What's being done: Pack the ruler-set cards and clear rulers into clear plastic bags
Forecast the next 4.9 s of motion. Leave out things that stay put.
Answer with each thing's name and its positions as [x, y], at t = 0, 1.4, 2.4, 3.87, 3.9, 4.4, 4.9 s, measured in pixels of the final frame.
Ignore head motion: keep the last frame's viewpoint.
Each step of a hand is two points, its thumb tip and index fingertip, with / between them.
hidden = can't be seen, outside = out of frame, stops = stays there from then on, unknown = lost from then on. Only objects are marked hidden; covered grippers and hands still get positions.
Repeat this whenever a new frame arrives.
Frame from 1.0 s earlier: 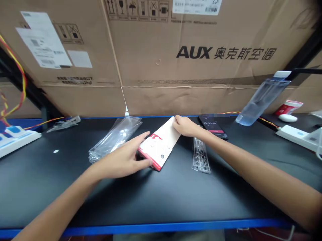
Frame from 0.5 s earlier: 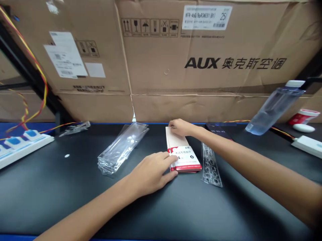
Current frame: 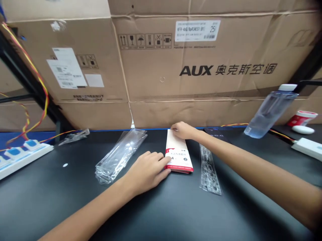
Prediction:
stack of red and white ruler-set cards: [178, 151] [176, 135] stops
stack of clear rulers: [209, 169] [209, 169] [180, 161] [179, 149] stops
stack of clear plastic bags: [121, 156] [121, 156] [126, 153] [125, 152] [125, 153] [118, 154] [101, 165]
left hand: [169, 169]/[170, 164] [156, 155]/[155, 144] [135, 151]/[127, 138] [132, 148]/[118, 141] [133, 148]/[119, 141] [128, 152]/[116, 138] [106, 166]/[102, 140]
right hand: [172, 134]/[171, 130] [194, 130]/[191, 128] [198, 158]/[191, 160] [187, 177]/[186, 181] stops

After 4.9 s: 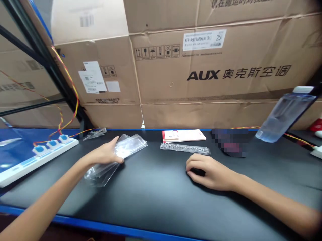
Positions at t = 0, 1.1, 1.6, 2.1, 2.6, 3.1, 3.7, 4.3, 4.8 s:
stack of clear plastic bags: [117, 157] [165, 176] [168, 176] [170, 171] [173, 168] [169, 170] [168, 169] [168, 175] [165, 184]
left hand: [121, 159]/[117, 137] [165, 191]/[184, 158] [150, 181]/[158, 159] [146, 173]/[148, 173] [152, 169]/[157, 166] [153, 172]/[151, 165] [152, 170]/[150, 166] [151, 179]/[153, 169] [163, 175]/[163, 179]
right hand: [191, 174]/[189, 177] [190, 179]/[180, 167] [192, 170]/[187, 171] [192, 175]/[185, 164] [187, 174]/[184, 160] [189, 168]/[188, 166] [188, 175]/[180, 168] [188, 176]/[187, 184] [187, 177]/[178, 169]

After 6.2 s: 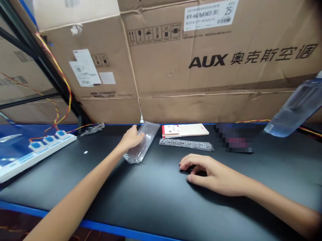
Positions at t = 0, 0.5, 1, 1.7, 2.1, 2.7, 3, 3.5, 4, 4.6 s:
left hand: [144, 135]/[139, 130] [151, 141]/[140, 127] [152, 149]/[147, 128] [150, 149]/[146, 127] [152, 149]/[148, 128] [161, 151]/[162, 141] [173, 187]/[179, 160] [172, 176]/[184, 153] [170, 173]/[184, 154] [169, 189]/[182, 155]
right hand: [189, 177]/[183, 174] [186, 177]/[182, 175] [185, 177]/[182, 175] [185, 177]/[181, 175] [185, 178]/[181, 175] [189, 180]/[177, 165] [195, 180]/[180, 159] [200, 181]/[180, 149] [195, 174]/[178, 151] [197, 186]/[179, 155]

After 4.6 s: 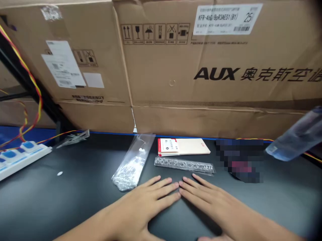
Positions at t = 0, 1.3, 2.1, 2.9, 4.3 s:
single clear plastic bag: hidden hidden [183, 192] [163, 231] [182, 211]
left hand: outside/[184, 195] [132, 166]/[134, 154] outside/[188, 240] [148, 208]/[149, 219] [163, 202]/[166, 186]
right hand: outside/[180, 192] [179, 213]/[178, 218] outside/[162, 208] [174, 215]/[176, 222] [177, 203]/[190, 161]

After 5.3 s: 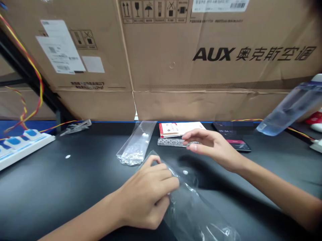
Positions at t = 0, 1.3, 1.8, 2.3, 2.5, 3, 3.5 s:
single clear plastic bag: [190, 201] [190, 204] [187, 209] [177, 213] [177, 212] [176, 213] [175, 218]
single red and white ruler-set card: hidden [212, 114] [196, 160] [188, 181] [177, 183] [176, 180] [176, 185]
left hand: [161, 196]/[165, 199] [155, 192]/[161, 194] [160, 181]/[166, 190] [162, 174]/[170, 181] [162, 173]/[169, 180] [162, 171]/[167, 178] [162, 172]/[166, 180]
right hand: [187, 148]/[184, 141] [215, 114]/[217, 112] [205, 161]/[200, 164] [203, 183]/[193, 182] [198, 204]/[182, 181] [198, 216]/[178, 182] [199, 219]/[175, 189]

